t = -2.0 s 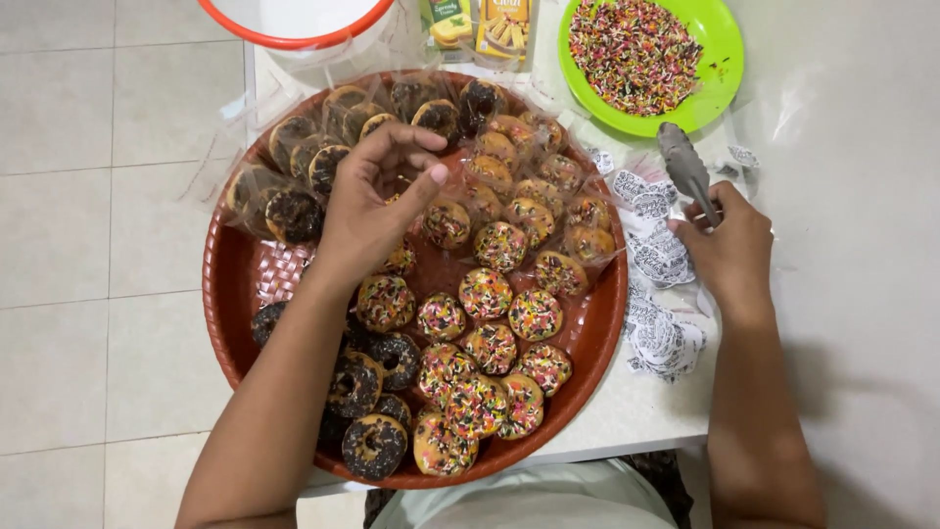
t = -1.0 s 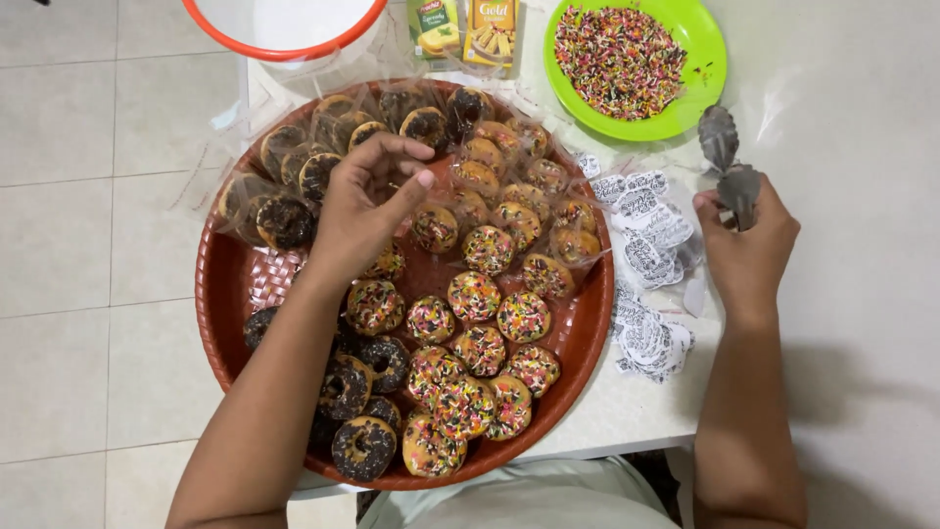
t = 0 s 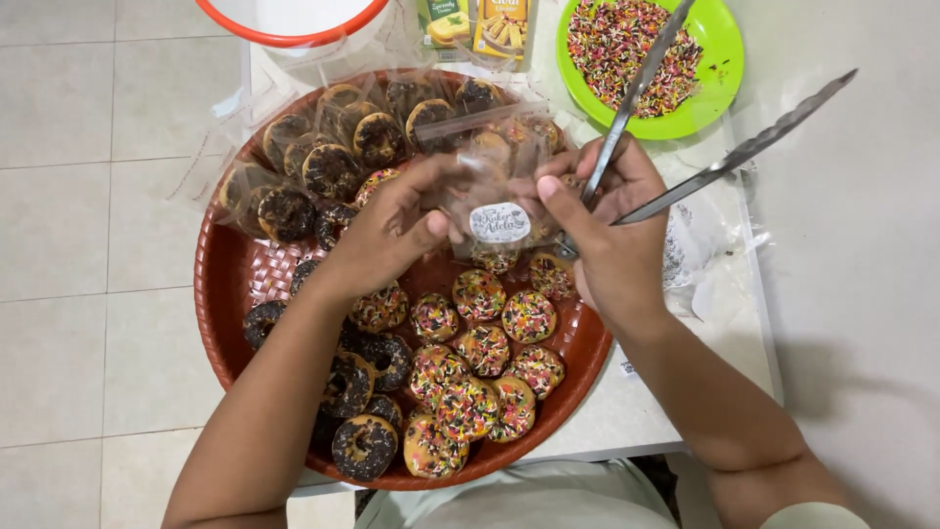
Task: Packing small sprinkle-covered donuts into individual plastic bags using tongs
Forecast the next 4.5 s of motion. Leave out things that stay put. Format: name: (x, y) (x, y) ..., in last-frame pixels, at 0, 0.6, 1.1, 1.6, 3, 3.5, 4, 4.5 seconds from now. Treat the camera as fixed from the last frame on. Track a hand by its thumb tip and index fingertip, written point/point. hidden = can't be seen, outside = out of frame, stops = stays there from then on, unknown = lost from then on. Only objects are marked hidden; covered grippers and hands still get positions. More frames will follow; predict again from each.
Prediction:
metal tongs: (668, 147) (576, 126) (569, 120) (575, 123) (574, 125) (546, 146) (702, 62) (665, 105)
small clear plastic bag: (488, 179) (487, 217) (491, 221) (492, 220) (496, 205) (494, 205) (502, 188) (488, 172)
white printed label: (499, 223) (471, 249) (456, 252) (454, 255) (474, 213) (475, 219) (599, 140) hidden
left hand: (444, 221)/(475, 175) (483, 220)/(477, 228) (480, 214)/(477, 214) (476, 213)/(468, 215) (476, 216)/(473, 177) (475, 218)/(478, 178) (470, 210)/(481, 196) (464, 207)/(438, 205)
right hand: (543, 180)/(582, 181) (503, 185)/(538, 178) (515, 197)/(521, 188) (512, 205)/(527, 171) (510, 208)/(526, 188) (491, 222)/(513, 192) (612, 143)/(647, 114) (697, 80)/(636, 147)

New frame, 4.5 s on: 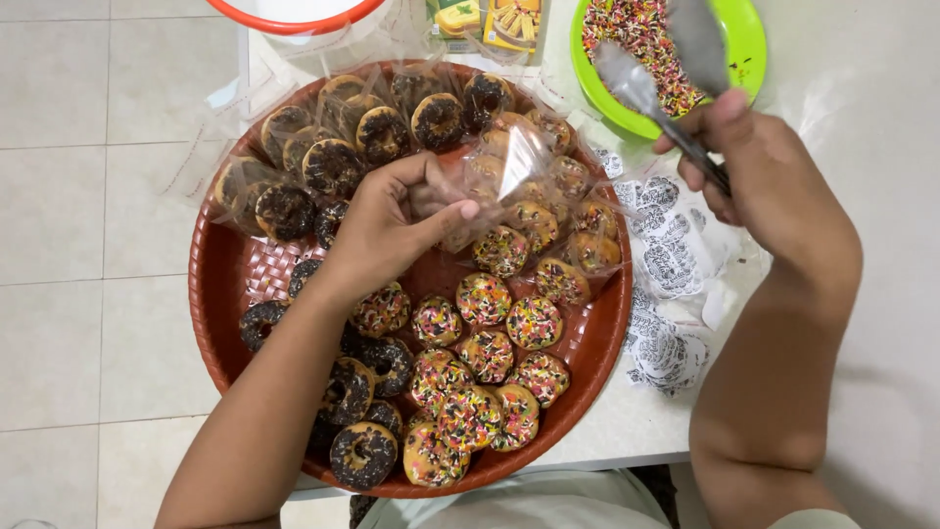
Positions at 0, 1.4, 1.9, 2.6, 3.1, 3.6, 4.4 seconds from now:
metal tongs: (690, 110) (566, 214) (554, 204) (631, 201) (514, 301) (490, 303) (523, 285)
small clear plastic bag: (499, 176) (515, 199) (509, 187) (485, 174) (471, 160) stops
rainbow sprinkle donut: (436, 322) (436, 322) (436, 322) (436, 322) (436, 322) (436, 322) (457, 308)
left hand: (473, 213)/(446, 210) (483, 227)/(484, 196) (483, 222)/(450, 167) (444, 174)/(457, 158) (419, 152)/(430, 138) (424, 156)/(435, 142) (426, 159)/(436, 144)
right hand: (729, 86)/(655, 153) (575, 235)/(566, 215) (575, 225)/(550, 198) (657, 236)/(641, 176) (554, 319)/(503, 268) (548, 309)/(492, 273) (576, 282)/(520, 252)

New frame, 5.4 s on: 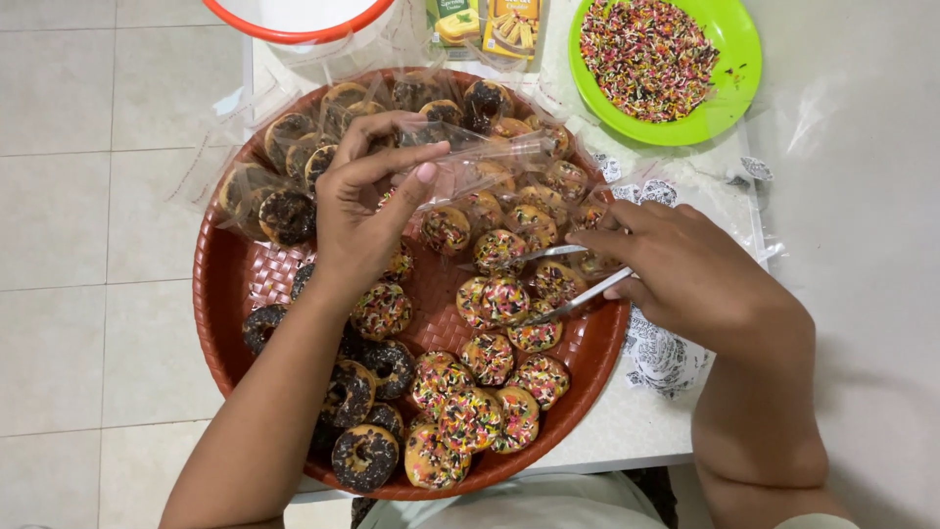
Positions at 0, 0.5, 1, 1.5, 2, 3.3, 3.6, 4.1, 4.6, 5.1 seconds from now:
metal tongs: (566, 278) (556, 279) (555, 280) (679, 174) (654, 164) (608, 186) (579, 189) (576, 193) (566, 196) (595, 193)
small clear plastic bag: (480, 163) (479, 160) (479, 162) (483, 164) (478, 165) (463, 181) (454, 191) (452, 193) stops
rainbow sprinkle donut: (502, 300) (488, 303) (488, 302) (573, 157) (540, 147) (498, 181) (484, 185) (478, 188) (462, 192) (460, 190)
left hand: (432, 164)/(439, 143) (429, 164)/(437, 142) (432, 166)/(440, 142) (438, 172)/(446, 144) (446, 179)/(451, 146) (464, 209)/(398, 91) stops
right hand: (625, 291)/(569, 240) (607, 280)/(551, 250) (599, 290)/(547, 246) (704, 219)/(706, 136) (669, 210)/(675, 123) (630, 222)/(622, 144) (615, 220)/(603, 149) (604, 227)/(591, 150) (593, 231)/(577, 153) (632, 224)/(616, 165)

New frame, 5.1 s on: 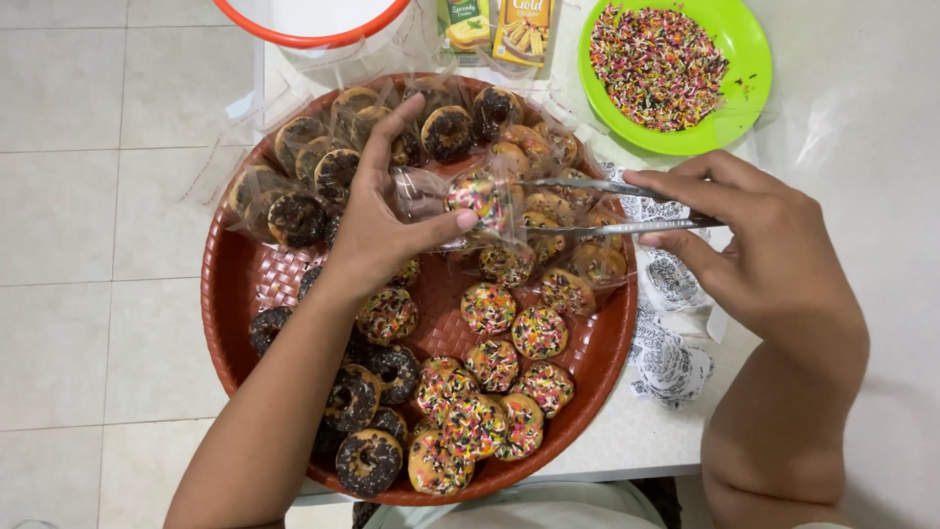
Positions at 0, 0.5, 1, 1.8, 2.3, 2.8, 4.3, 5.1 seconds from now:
metal tongs: (609, 206) (596, 215) (584, 209) (580, 215) (563, 215) (670, 181) (701, 186) (829, 164)
small clear plastic bag: (460, 204) (467, 201) (467, 202) (485, 210) (480, 209) (480, 207) (454, 265) (442, 297)
rainbow sprinkle donut: (476, 201) (467, 206) (451, 203) (457, 209) (449, 206) (461, 226) (451, 270) (443, 294)
small clear plastic bag: hidden hidden hidden hidden hidden hidden (706, 238) (725, 217)
left hand: (473, 216)/(419, 103) (477, 225)/(433, 105) (474, 219)/(423, 102) (474, 230)/(481, 165) (476, 236)/(470, 152) (474, 244)/(465, 153) (471, 288)/(469, 239) (470, 232)/(467, 213)
right hand: (647, 238)/(632, 178) (635, 237)/(616, 185) (624, 235)/(610, 177) (623, 237)/(601, 184) (617, 230)/(590, 188) (691, 218)/(696, 148) (687, 243)/(713, 233) (739, 220)/(785, 202)

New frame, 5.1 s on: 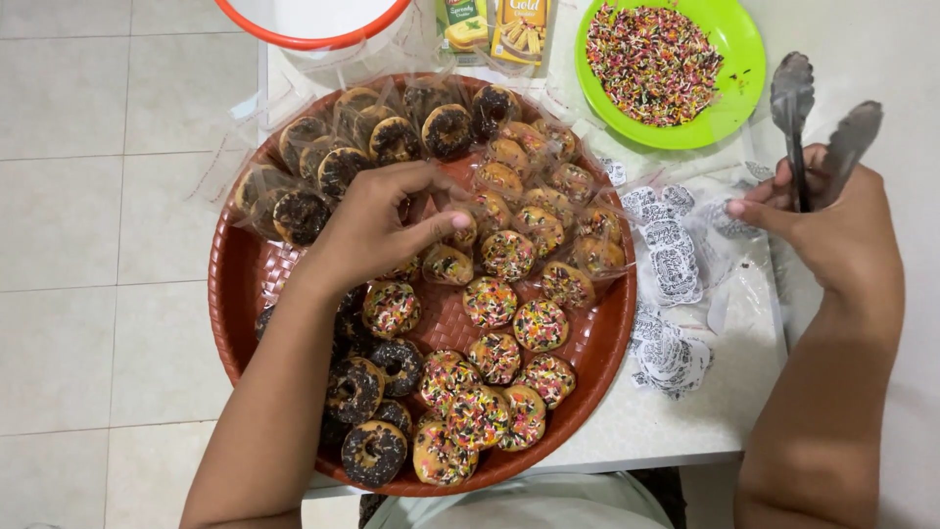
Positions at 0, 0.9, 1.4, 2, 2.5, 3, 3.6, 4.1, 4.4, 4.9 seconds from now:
metal tongs: (820, 150) (642, 146) (582, 127) (638, 119) (635, 155) (577, 201) (559, 216) (575, 215) (572, 217) (567, 217)
small clear plastic bag: (720, 206) (502, 200) (491, 234) (489, 216) (492, 215) (496, 235) (506, 227) (515, 217) stops
white printed label: (733, 217) (527, 245) (472, 273) (455, 244) (454, 244) (456, 254) (459, 250) (475, 231) (473, 228) (482, 229)
left hand: (470, 220)/(466, 203) (460, 233)/(499, 207) (489, 236)/(494, 233) (482, 222)/(474, 226) (481, 221)/(476, 219) (489, 241)/(488, 234) (488, 242)/(493, 220) (488, 242)/(499, 180) (485, 237)/(491, 166) (488, 242)/(494, 171)
right hand: (733, 208)/(778, 189) (527, 188)/(557, 176) (507, 202)/(539, 192) (695, 117)/(654, 185) (667, 191)/(646, 149) (601, 206)/(579, 183) (579, 223)/(564, 197) (597, 224)/(579, 199) (590, 225)/(575, 202) (583, 225)/(571, 200)

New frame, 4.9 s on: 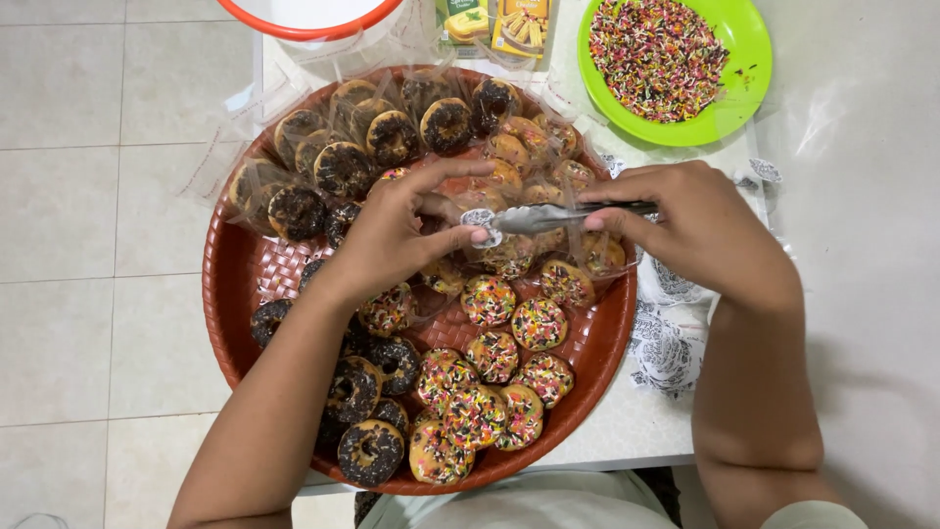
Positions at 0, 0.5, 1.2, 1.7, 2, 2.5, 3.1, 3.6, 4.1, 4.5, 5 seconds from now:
metal tongs: (567, 216) (737, 197) (700, 181) (567, 217) (563, 224) (559, 210) (563, 236) (562, 229) (613, 197) (581, 301) (541, 306)
small clear plastic bag: (514, 216) (517, 220) (519, 218) (523, 222) (523, 222) (518, 227) (526, 226) (522, 218) (499, 190) (473, 162) (478, 163)
white printed label: (480, 228) (644, 197) (645, 203) hidden hidden hidden hidden hidden hidden hidden hidden
left hand: (486, 241)/(493, 169) (484, 239)/(492, 196) (481, 234)/(485, 195) (485, 237)/(494, 198) (482, 234)/(497, 188) (487, 232)/(500, 183) (488, 271)/(503, 189) (492, 243)/(509, 199) (469, 199)/(478, 178) (439, 166)/(449, 151) (441, 167)/(451, 153)
right hand: (583, 225)/(571, 199) (753, 200)/(752, 199) (709, 198)/(705, 166) (584, 230)/(563, 202) (587, 234)/(557, 212) (583, 225)/(564, 206) (589, 252)/(561, 235) (589, 246)/(562, 222) (635, 224)/(617, 183) (604, 341)/(595, 270) (548, 339)/(564, 301)

